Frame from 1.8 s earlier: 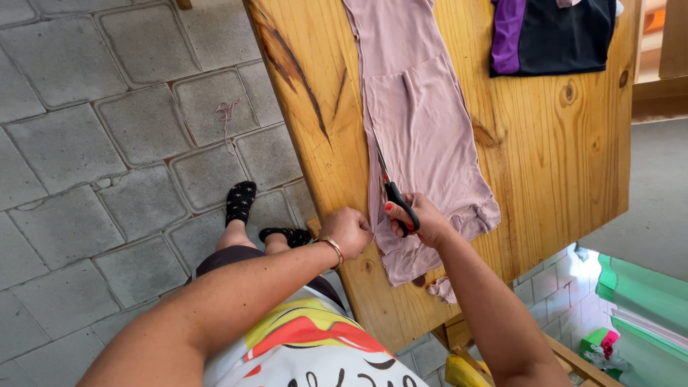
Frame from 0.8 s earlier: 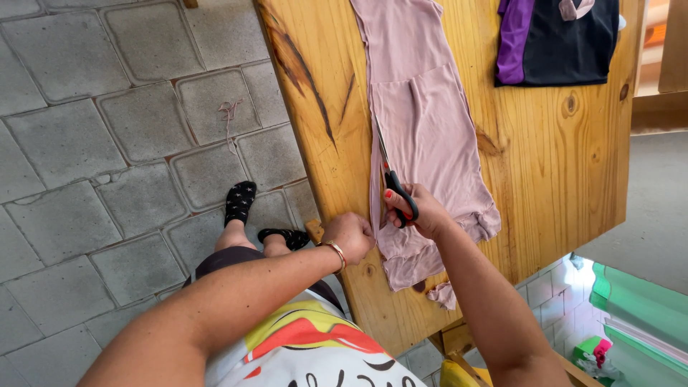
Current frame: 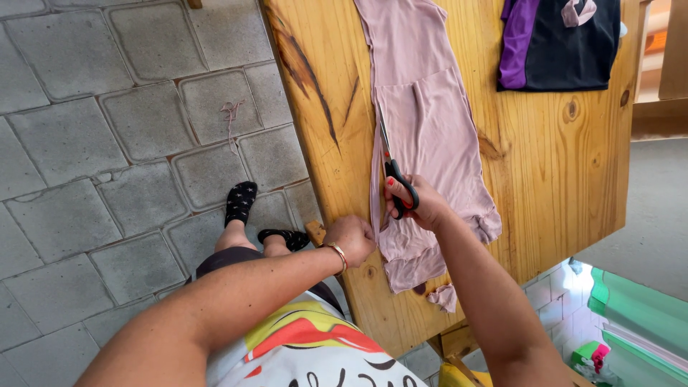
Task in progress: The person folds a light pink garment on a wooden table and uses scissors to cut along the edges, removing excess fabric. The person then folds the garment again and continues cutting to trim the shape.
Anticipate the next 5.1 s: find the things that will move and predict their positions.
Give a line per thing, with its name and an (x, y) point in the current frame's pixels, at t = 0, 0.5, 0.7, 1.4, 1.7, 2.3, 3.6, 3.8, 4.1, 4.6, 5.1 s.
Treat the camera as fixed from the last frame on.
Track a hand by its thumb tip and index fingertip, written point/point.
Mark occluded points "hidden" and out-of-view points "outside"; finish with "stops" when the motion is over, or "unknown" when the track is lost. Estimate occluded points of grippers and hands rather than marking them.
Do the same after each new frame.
black and red scissors: (390, 166) (389, 159) (389, 155) (387, 147) (386, 142) (387, 137) (341, 159) (331, 154) (306, 130) (296, 113) (310, 106)
light pink garment: (431, 161) (431, 159) (431, 159) (432, 156) (432, 157) (436, 156) (452, 116) (438, 128) (424, 141) (439, 132) (444, 127)
left hand: (370, 241)/(376, 244) (370, 242)/(376, 246) (369, 243)/(376, 247) (369, 244)/(375, 246) (369, 244)/(375, 246) (368, 242)/(374, 247) (390, 41)/(391, 41) (424, 47)/(429, 45) (434, 78)/(432, 74) (458, 66)/(455, 63) (443, 65)/(456, 57)
right hand: (383, 175)/(388, 197) (383, 166)/(386, 190) (383, 163)/(387, 188) (381, 153)/(385, 179) (380, 148)/(385, 175) (380, 144)/(384, 172) (317, 161)/(313, 184) (301, 155)/(310, 175) (276, 118)/(279, 142) (270, 93)/(265, 117) (288, 84)/(273, 103)

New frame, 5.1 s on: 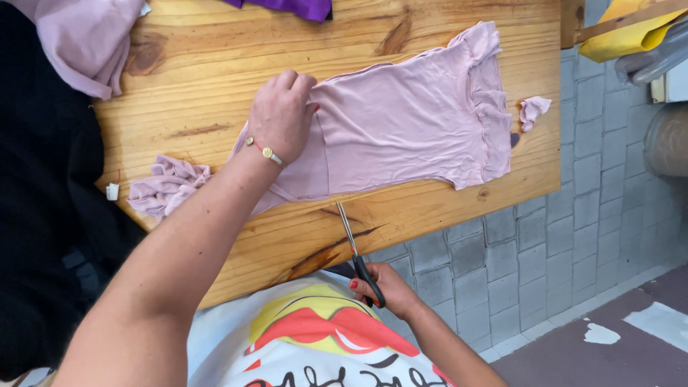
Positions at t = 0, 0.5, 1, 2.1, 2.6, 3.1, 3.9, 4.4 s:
black and red scissors: (357, 258) (345, 250) (342, 237) (342, 221) (342, 213) (342, 202) (340, 179) (338, 166)
left hand: (316, 111)/(309, 98) (324, 200)/(318, 199) (325, 201)/(318, 201) (324, 201)/(317, 201) (325, 203)/(320, 200) stops
right hand: (347, 284)/(357, 288) (334, 270)/(344, 282) (331, 260)/(341, 275) (329, 241)/(342, 261) (330, 231)/(342, 252) (332, 220)/(344, 240) (332, 195)/(342, 216) (330, 182)/(340, 202)

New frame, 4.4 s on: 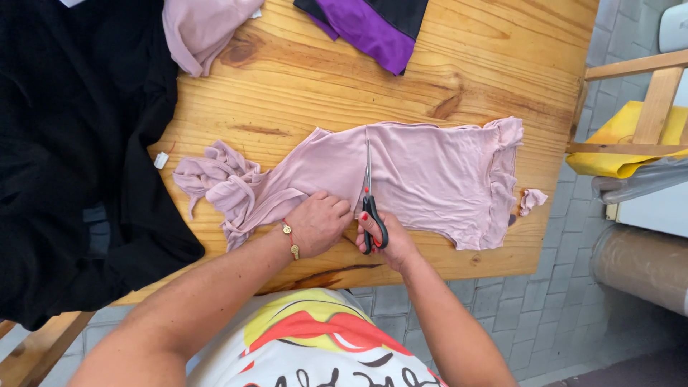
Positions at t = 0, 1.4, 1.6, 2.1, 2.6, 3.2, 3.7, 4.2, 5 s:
black and red scissors: (368, 198) (369, 169) (369, 164) (371, 155) (407, 232) (548, 245) (558, 229) (536, 224) (550, 233)
light pink garment: (425, 180) (430, 179) (431, 178) (437, 181) (437, 183) (444, 184) (452, 186) (451, 187) (440, 180)
pink fabric offcut: hidden hidden hidden (273, 187) (218, 123) (186, 133) stops
left hand: (341, 229)/(345, 221) (341, 231)/(346, 221) (342, 230)/(346, 221) (341, 229)/(346, 220) (272, 120)/(270, 119) (358, 229)/(367, 214) (363, 220)/(372, 215) (366, 211)/(365, 214) (362, 205)/(360, 204)
right hand: (358, 210)/(359, 231) (360, 178)/(361, 202) (361, 173)/(365, 199) (363, 162)/(365, 189) (385, 258)/(398, 258) (518, 254)/(528, 267) (528, 242)/(542, 256) (520, 244)/(528, 238) (483, 247)/(484, 239)

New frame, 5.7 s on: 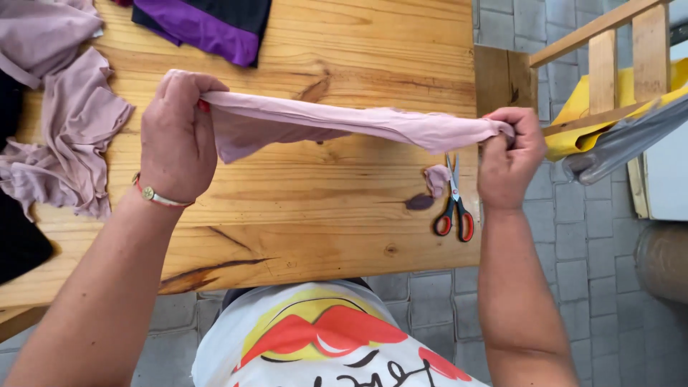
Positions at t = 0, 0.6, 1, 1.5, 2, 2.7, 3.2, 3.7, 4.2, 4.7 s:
light pink garment: (349, 124) (309, 168) (301, 159) stops
left hand: (199, 106)/(224, 93) (197, 138)/(214, 129) (192, 137)/(204, 125) (241, 218)/(251, 215) (221, 217)/(225, 211) (237, 212)/(233, 215) (237, 201)/(236, 199) (238, 199)/(235, 196) (234, 211)/(232, 202) (225, 215)/(222, 216)
right hand: (495, 132)/(488, 123) (389, 92)/(384, 73) (339, 194)/(357, 152) (356, 232)/(358, 221) (366, 226)/(361, 218) (369, 223)/(360, 212) (374, 194)/(371, 184) (365, 207)/(365, 200) (371, 205)/(369, 201) (375, 206)/(367, 206)

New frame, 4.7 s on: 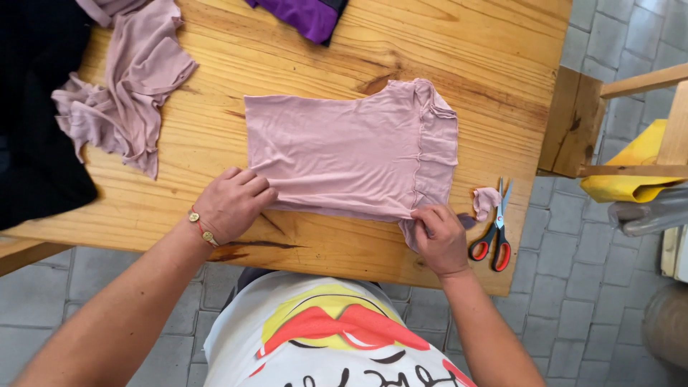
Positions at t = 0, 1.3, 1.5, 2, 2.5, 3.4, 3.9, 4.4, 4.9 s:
black and red scissors: (499, 227) (499, 227) (499, 227) (499, 227) (499, 227) (499, 227) (499, 227) (499, 227) (503, 208)
light pink garment: (355, 154) (354, 155) (354, 156) (354, 153) (353, 154) (376, 149) (359, 153) stops
left hand: (269, 195)/(265, 196) (253, 209)/(250, 210) (250, 205)/(245, 206) (247, 170)/(247, 167) (276, 184)/(280, 168) (316, 156)/(335, 145) (308, 184)/(293, 129) (317, 174)/(291, 108) (319, 197)/(311, 131)
right hand: (420, 218)/(412, 217) (408, 225)/(404, 225) (407, 225)/(401, 225) (412, 202)/(411, 198) (412, 197)/(412, 197) (478, 63)/(480, 62) (379, 137)/(394, 107) (363, 160)/(387, 113) (479, 220)/(494, 210)

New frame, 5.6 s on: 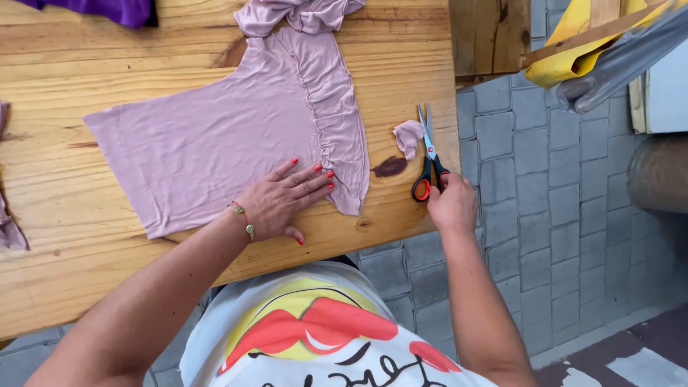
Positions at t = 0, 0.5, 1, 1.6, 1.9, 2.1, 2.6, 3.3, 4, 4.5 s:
black and red scissors: (431, 155) (440, 168) (434, 218) (388, 187) (367, 183) (381, 176) (370, 181) (414, 191) (436, 208) (430, 208)
left hand: (302, 247)/(330, 185) (360, 197)/(363, 195) (373, 188)/(373, 191) (311, 199)/(317, 192) (308, 208)/(317, 194) (304, 216)/(317, 193) (311, 245)/(337, 189) (321, 249)/(343, 186) (354, 260)/(379, 201) (347, 272)/(364, 221)
right hand: (432, 188)/(443, 179) (432, 198)/(440, 194) (425, 245)/(437, 234) (367, 215)/(385, 204) (372, 201)/(378, 192) (395, 188)/(400, 178) (387, 197)/(390, 186) (412, 208)/(434, 195) (460, 223)/(464, 205) (454, 226)/(463, 208)

